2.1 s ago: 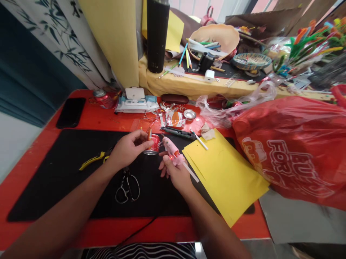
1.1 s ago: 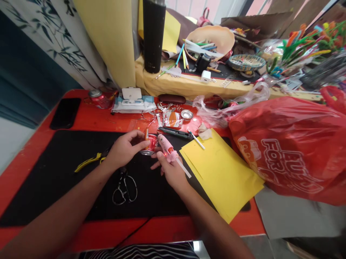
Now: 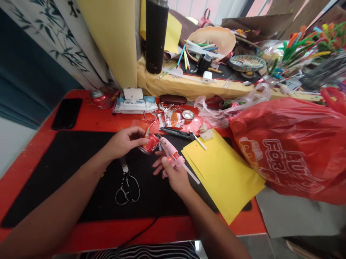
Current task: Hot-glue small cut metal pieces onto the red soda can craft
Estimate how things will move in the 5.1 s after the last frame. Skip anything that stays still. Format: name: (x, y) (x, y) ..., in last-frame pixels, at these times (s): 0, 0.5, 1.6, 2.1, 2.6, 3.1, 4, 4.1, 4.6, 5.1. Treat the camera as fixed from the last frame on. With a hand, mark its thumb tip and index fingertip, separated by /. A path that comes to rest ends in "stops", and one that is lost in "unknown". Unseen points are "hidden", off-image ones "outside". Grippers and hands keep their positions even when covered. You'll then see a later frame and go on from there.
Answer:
pink hot glue gun: (171, 153) (170, 159) (173, 158) (171, 159) (168, 162) (170, 167) (167, 165) (166, 166) (163, 165) (161, 164)
right hand: (159, 155)/(154, 153) (161, 162)/(154, 166) (166, 161)/(156, 164) (164, 162)/(154, 167) (155, 168)/(153, 166) (155, 176)/(159, 173) (155, 170)/(158, 179) (154, 171)/(156, 179) (150, 170)/(148, 164) (148, 169)/(148, 161)

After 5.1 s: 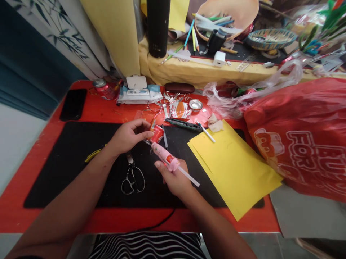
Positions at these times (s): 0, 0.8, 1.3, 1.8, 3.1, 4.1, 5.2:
right hand: (153, 161)/(153, 153) (152, 161)/(153, 155) (152, 161)/(153, 156) (153, 161)/(153, 152) (153, 161)/(153, 163) (154, 159)/(155, 148) (153, 161)/(153, 160)

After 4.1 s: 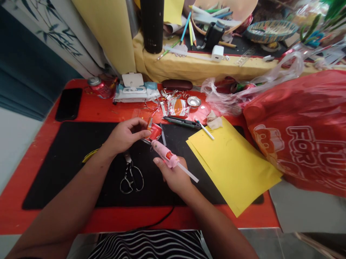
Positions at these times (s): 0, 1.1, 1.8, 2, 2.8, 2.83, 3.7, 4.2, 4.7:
right hand: (152, 158)/(153, 147) (151, 160)/(151, 158) (151, 160)/(152, 164) (151, 160)/(151, 158) stops

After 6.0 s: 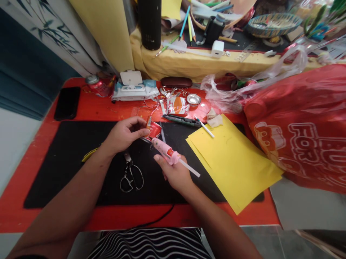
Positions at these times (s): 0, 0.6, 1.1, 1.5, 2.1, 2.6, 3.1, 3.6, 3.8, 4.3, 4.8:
right hand: (152, 155)/(153, 153) (152, 156)/(152, 150) (151, 158)/(153, 148) (150, 159)/(152, 160) (150, 159)/(158, 169) (150, 159)/(153, 164) (153, 156)/(152, 152) (154, 154)/(154, 143) (154, 153)/(153, 144) (154, 152)/(154, 140) (155, 151)/(155, 140)

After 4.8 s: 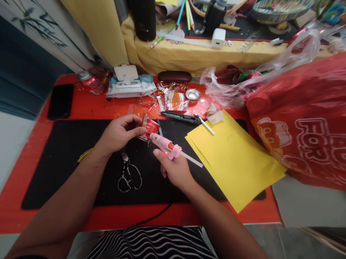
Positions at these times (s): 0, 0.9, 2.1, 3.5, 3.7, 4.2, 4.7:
right hand: (152, 150)/(152, 139) (151, 148)/(150, 143) (152, 151)/(151, 140) (160, 146)/(155, 154) (159, 146)/(153, 149) (153, 153)/(151, 144) (153, 153)/(152, 141)

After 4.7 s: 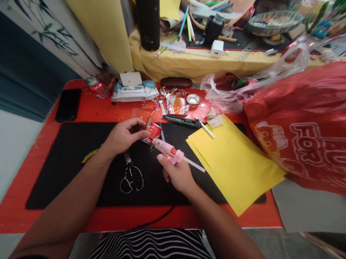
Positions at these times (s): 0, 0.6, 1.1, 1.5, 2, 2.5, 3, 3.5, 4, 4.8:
right hand: (155, 155)/(154, 143) (154, 155)/(152, 148) (154, 155)/(153, 145) (154, 155)/(153, 144) (153, 156)/(154, 145) (153, 156)/(154, 144) (154, 156)/(153, 144) (153, 156)/(153, 148) (151, 157)/(153, 151) (153, 156)/(154, 147)

